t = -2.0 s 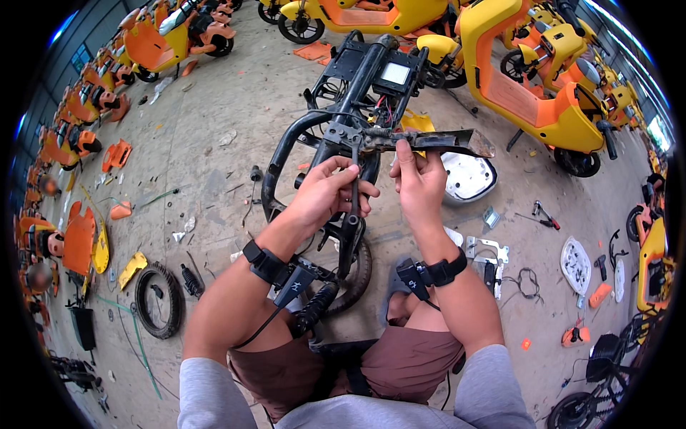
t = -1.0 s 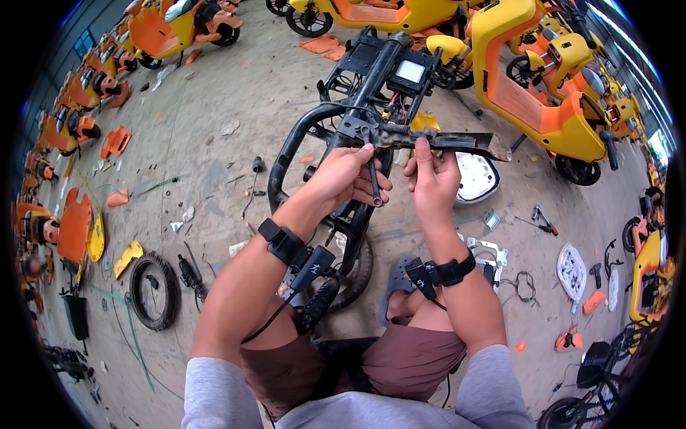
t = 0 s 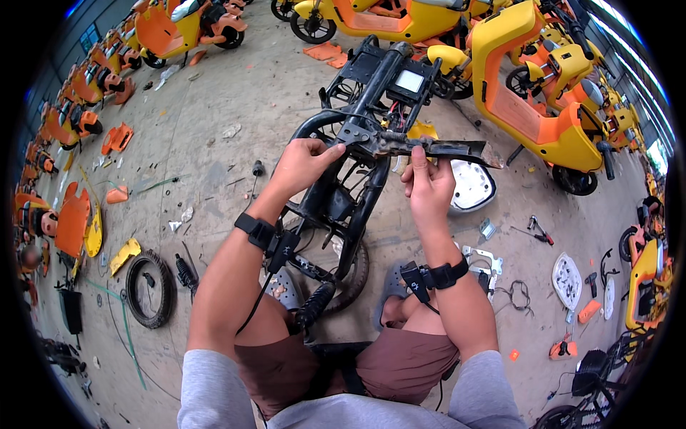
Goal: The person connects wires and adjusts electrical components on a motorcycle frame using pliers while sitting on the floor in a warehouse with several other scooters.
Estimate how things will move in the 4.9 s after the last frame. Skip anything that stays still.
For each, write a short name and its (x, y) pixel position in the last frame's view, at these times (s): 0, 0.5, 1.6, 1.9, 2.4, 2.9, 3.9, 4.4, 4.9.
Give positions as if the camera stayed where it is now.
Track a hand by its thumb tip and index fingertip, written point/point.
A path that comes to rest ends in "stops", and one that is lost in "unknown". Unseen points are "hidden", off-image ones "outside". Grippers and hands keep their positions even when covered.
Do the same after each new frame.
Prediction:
metal combination wrench: (325, 153) (324, 155) (363, 185) (375, 181) (367, 180) (355, 179) (318, 130) (374, 180) (363, 178)
left hand: (343, 148)/(323, 167) (342, 149)/(326, 169) (363, 165)/(367, 178) (370, 153)/(379, 169) (368, 154)/(373, 175) (361, 151)/(363, 172) (329, 123)/(329, 145) (372, 156)/(378, 169) (364, 157)/(369, 172)

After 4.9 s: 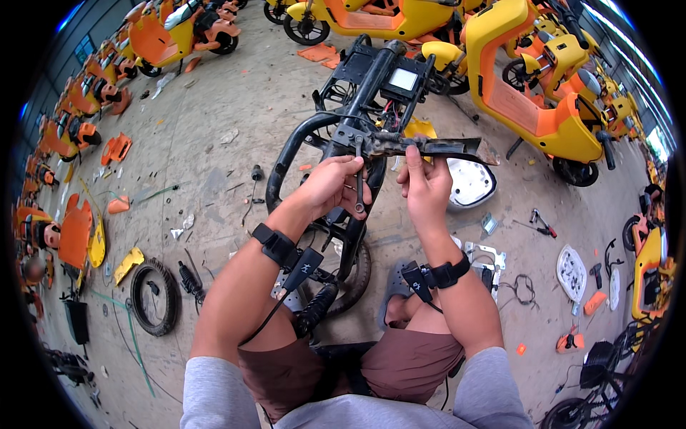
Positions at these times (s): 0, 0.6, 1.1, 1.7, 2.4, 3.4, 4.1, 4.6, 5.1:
metal combination wrench: (359, 179) (317, 151) (346, 178) (347, 181) (318, 161) (320, 159) (321, 164) (321, 168) (362, 171)
left hand: (360, 158)/(365, 172) (332, 140)/(322, 156) (352, 158)/(354, 176) (355, 158)/(354, 178) (332, 154)/(326, 153) (330, 146)/(326, 166) (285, 114)/(283, 121) (322, 157)/(334, 168) (363, 180)/(370, 191)
right hand: (412, 149)/(413, 141) (414, 148)/(416, 141) (418, 142)/(418, 137) (414, 148)/(416, 140) (413, 147)/(414, 138) (414, 147)/(416, 139) (415, 129)/(418, 127) (418, 150)/(419, 162) (371, 187)/(369, 178)

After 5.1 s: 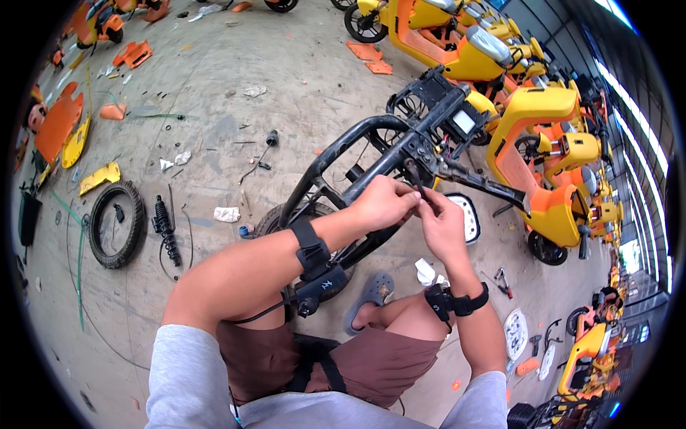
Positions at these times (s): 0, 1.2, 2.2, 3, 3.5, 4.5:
metal combination wrench: (417, 184) (428, 172) (381, 132) (436, 142) (438, 145) (401, 104)
left hand: (419, 193)/(417, 204) (398, 192)/(395, 198) (374, 136)/(376, 130) (441, 139)/(450, 121) (445, 147)/(449, 139) (408, 93)/(405, 89)
right hand: (420, 201)/(418, 192) (431, 187)/(432, 174) (475, 178)/(473, 172) (475, 172)/(469, 168) (476, 173)/(472, 168) (473, 173)/(466, 169)

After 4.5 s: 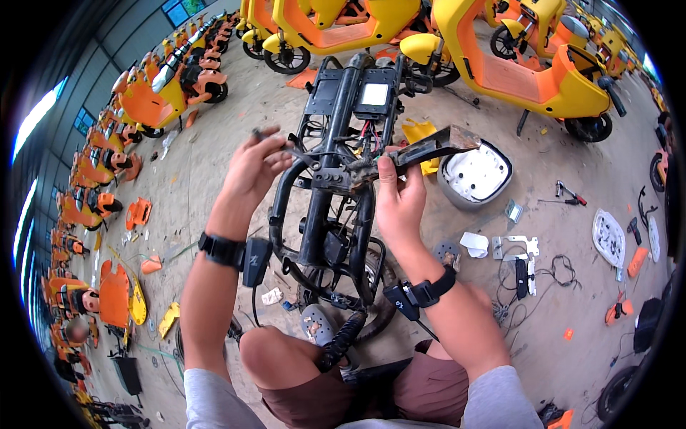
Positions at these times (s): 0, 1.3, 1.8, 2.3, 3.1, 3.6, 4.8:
metal combination wrench: (285, 148) (287, 171) (343, 130) (369, 151) (374, 169) (346, 213) (313, 139)
left hand: (278, 137)/(281, 131) (288, 166)/(289, 168) (362, 119)/(353, 105) (385, 144)/(382, 143) (377, 177)/(377, 162) (363, 233)/(353, 209) (325, 113)/(316, 103)
right hand: (385, 159)/(389, 152) (384, 160)/(387, 153) (377, 160)/(384, 152) (381, 163)/(387, 152) (397, 156)/(380, 158) (399, 153)/(380, 155) (389, 152)/(378, 158)

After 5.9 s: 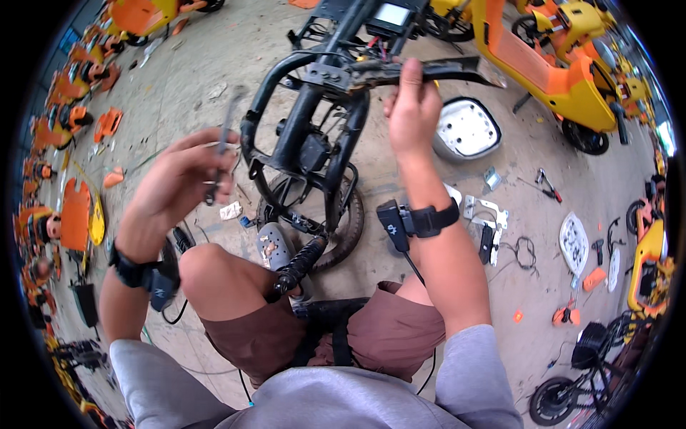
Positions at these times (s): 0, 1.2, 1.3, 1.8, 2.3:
metal combination wrench: (223, 145) (308, 108) (285, 91) (263, 78) (334, 115)
left hand: (221, 148)/(237, 141) (308, 94)/(313, 112) (288, 87)/(285, 109) (262, 70)/(275, 79) (327, 84)/(336, 103)

